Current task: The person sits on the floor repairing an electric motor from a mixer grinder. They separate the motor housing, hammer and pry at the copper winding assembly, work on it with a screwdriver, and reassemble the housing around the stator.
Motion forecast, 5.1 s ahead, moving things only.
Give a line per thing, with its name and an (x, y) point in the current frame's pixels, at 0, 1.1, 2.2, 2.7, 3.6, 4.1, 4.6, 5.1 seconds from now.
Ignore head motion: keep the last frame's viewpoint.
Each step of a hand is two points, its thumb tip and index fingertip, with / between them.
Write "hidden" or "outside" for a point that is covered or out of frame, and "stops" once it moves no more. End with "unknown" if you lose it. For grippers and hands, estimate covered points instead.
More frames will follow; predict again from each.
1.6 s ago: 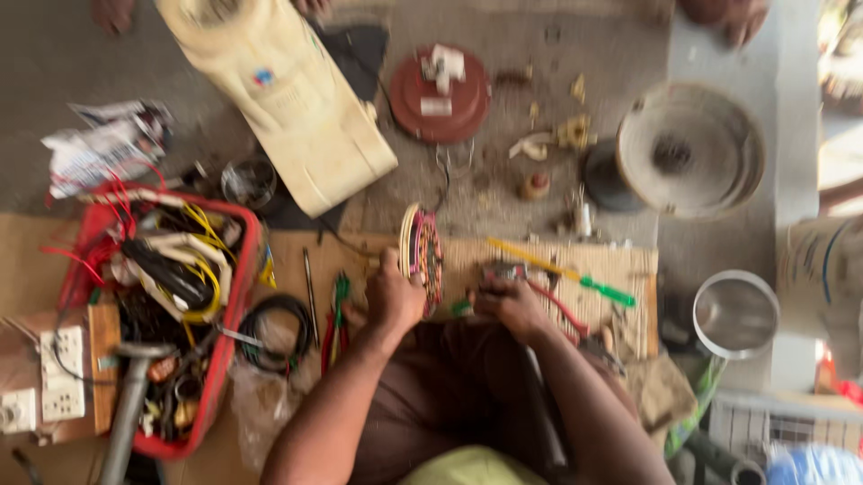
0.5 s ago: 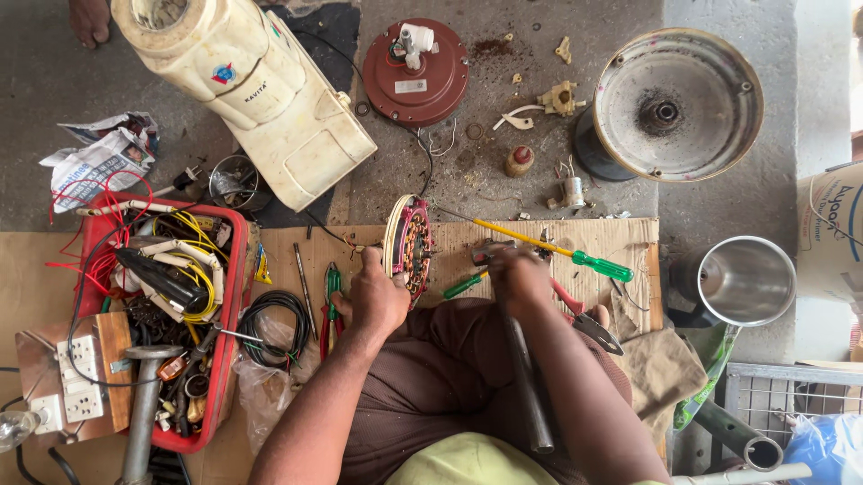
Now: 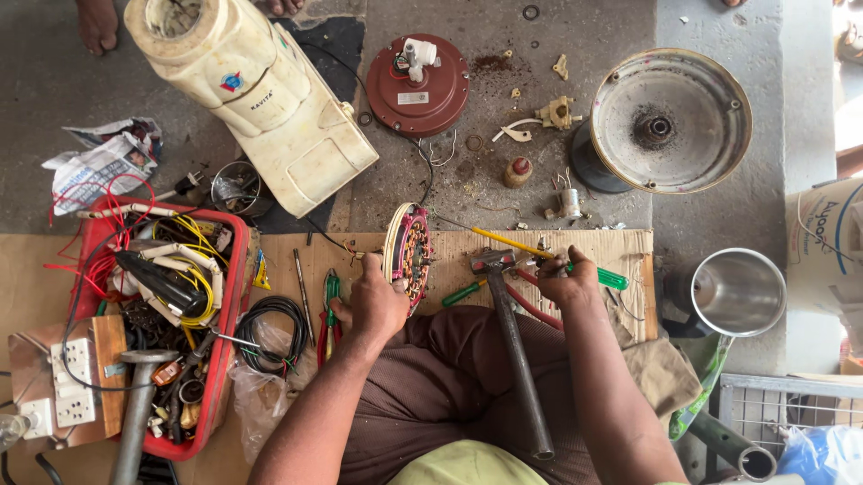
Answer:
long yellow screwdriver with green handle: (546, 255) (563, 258) (564, 260) (556, 259) (562, 258) (568, 260) (565, 259) (554, 258)
right hand: (572, 236)/(562, 245) (583, 256)/(596, 257) (577, 254)/(592, 257) (572, 255)/(587, 257) (575, 254)/(591, 256) (582, 254)/(596, 255) (579, 254)/(594, 256) (567, 259)/(579, 254)

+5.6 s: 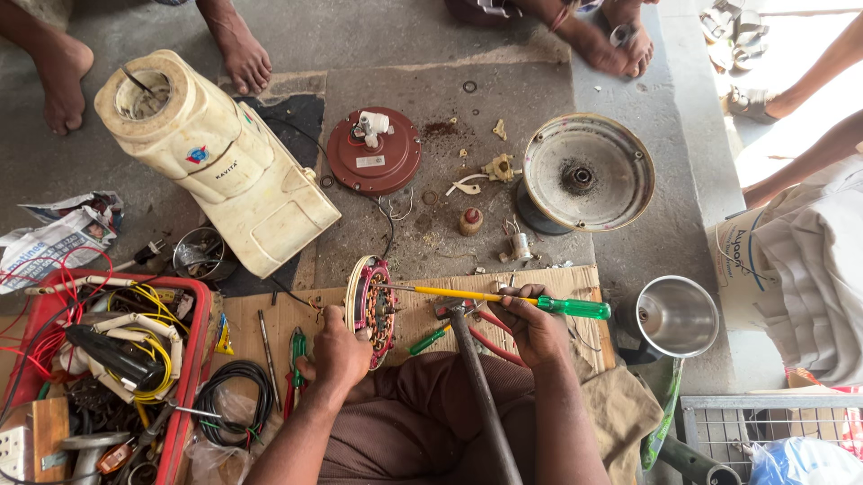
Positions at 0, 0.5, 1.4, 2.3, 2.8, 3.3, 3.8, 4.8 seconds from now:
long yellow screwdriver with green handle: (503, 299) (505, 300) (504, 301) (517, 299) (523, 300) (519, 302) stops
right hand: (511, 301)/(524, 295) (514, 300)/(527, 294) (512, 303)/(524, 298) (524, 302)/(536, 295) (530, 300)/(544, 296) (531, 303)/(543, 297) (526, 304)/(536, 298) (521, 303)/(533, 296)

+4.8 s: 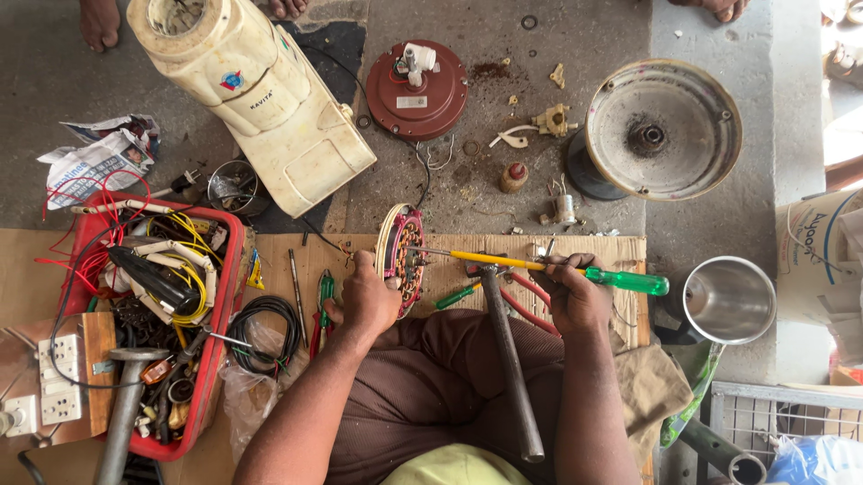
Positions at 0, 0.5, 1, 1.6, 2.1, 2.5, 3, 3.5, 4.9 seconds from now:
round motor housing with copper-wound stator: (401, 257) (401, 258) (401, 258) (400, 259) (395, 258) (389, 255) (396, 245) (401, 252) (422, 283)
pink motor ring with tabs: (407, 259) (408, 259) (407, 259) (405, 260) (401, 259) (394, 254) (398, 239) (403, 248) (425, 285)
left hand: (390, 282)/(374, 263) (393, 282)/(374, 262) (391, 288)/(375, 266) (390, 282)/(375, 265) (387, 280)/(370, 261) (390, 252)/(361, 248) (390, 217)/(396, 229) (391, 259)/(385, 247) (402, 314)/(385, 291)
right hand: (557, 270)/(571, 265) (556, 267)/(571, 261) (562, 269)/(583, 260) (587, 254)/(578, 254) (574, 254)/(540, 266) (520, 253)/(515, 255) (463, 262)/(453, 270) (451, 257)/(442, 252) (472, 273)/(472, 245)

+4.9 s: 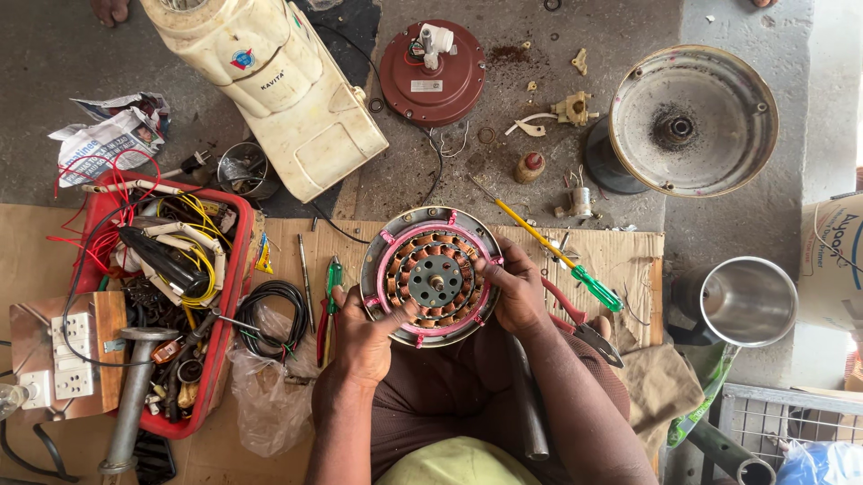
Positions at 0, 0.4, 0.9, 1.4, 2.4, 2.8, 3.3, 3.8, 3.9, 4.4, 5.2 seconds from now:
round motor housing with copper-wound stator: (431, 276) (438, 276) (437, 276) (432, 275) (429, 245) (427, 234) (430, 236) (429, 236) (429, 237) (424, 233) (414, 241)
pink motor ring with tabs: (434, 278) (439, 278) (441, 277) (435, 276) (426, 246) (421, 239) (426, 239) (424, 240) (424, 241) (422, 235) (412, 244)
hammer with long metal handle: (520, 364) (520, 364) (520, 364) (520, 364) (520, 364) (520, 364) (517, 346) (527, 354) (533, 355) (490, 372) (495, 352)
left hand: (410, 307)/(394, 283) (423, 317)/(397, 283) (366, 284)/(379, 273) (375, 281)/(385, 268) (401, 221)/(403, 222) (427, 235)/(400, 225) (456, 268)/(404, 188) (456, 265)/(402, 188) (456, 265)/(403, 189) (451, 263)/(400, 190) (443, 276)/(394, 195)
right hand: (482, 267)/(484, 238) (492, 254)/(488, 237) (508, 245)/(491, 232) (480, 258)/(480, 237) (456, 256)/(465, 223) (456, 251)/(462, 216) (485, 246)/(498, 251) (493, 272)/(498, 263) (505, 272)/(512, 260) (433, 313)/(439, 274) (434, 280)/(438, 253)

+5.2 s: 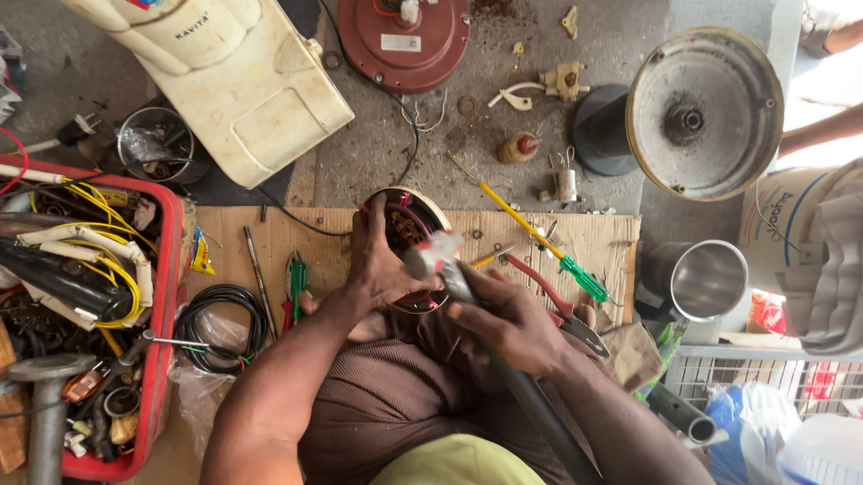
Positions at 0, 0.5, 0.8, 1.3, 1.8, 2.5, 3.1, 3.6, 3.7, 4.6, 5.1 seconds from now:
round motor housing with copper-wound stator: (406, 247) (407, 253) (408, 248) (415, 255) (418, 270) (419, 263) (410, 266) (410, 260) (411, 262) stops
pink motor ring with tabs: (403, 249) (404, 255) (403, 252) (411, 260) (416, 279) (417, 277) (409, 279) (408, 273) (409, 274) (412, 275) (408, 281)
hammer with long metal handle: (514, 377) (509, 357) (553, 360) (521, 426) (504, 430) (536, 422) (538, 416) (545, 416) (545, 421) (526, 421) (528, 434)
left hand: (439, 284)/(379, 193) (436, 289)/(379, 202) (434, 243)/(382, 206) (439, 236)/(380, 231) (439, 253)/(382, 235) (441, 245)/(380, 235) (434, 240)/(406, 240) (425, 236)/(362, 251) (425, 228)/(377, 250) (391, 223)/(401, 235) (384, 225)/(396, 245)
right hand: (453, 313)/(447, 272) (440, 287)/(440, 245) (524, 292)/(520, 256) (460, 397)/(451, 335) (446, 405)/(434, 339) (474, 391)/(463, 327) (477, 374)/(469, 317) (489, 378)/(474, 323) (497, 389)/(480, 335) (470, 394)/(461, 334) (470, 410)/(457, 348)

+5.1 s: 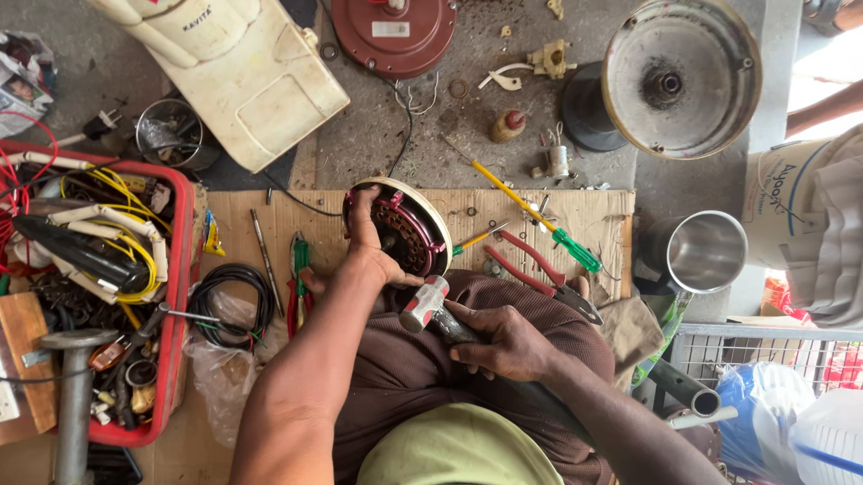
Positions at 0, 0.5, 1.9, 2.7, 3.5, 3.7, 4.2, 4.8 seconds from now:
round motor housing with copper-wound stator: (399, 230) (395, 228) (385, 221) (385, 221) (385, 221) (382, 220) (398, 216) (378, 199)
pink motor ring with tabs: (395, 236) (389, 233) (365, 247) (150, 482) (256, 443) (265, 431) stops
hammer with long metal handle: (512, 379) (522, 358) (533, 376) (532, 320) (503, 408) stops
left hand: (375, 188)/(391, 216) (363, 184)/(405, 195) (373, 221)/(336, 231) (188, 434)/(115, 441) (281, 448)/(237, 420) (273, 302)/(267, 282) (350, 193)/(345, 201) (368, 202)/(354, 178)
right hand: (456, 357)/(446, 303) (465, 343)/(450, 296) (495, 336)/(492, 294) (519, 306)/(508, 268) (485, 272)/(492, 263) (446, 224)/(453, 208) (460, 217)/(455, 214) (426, 186)/(383, 219)

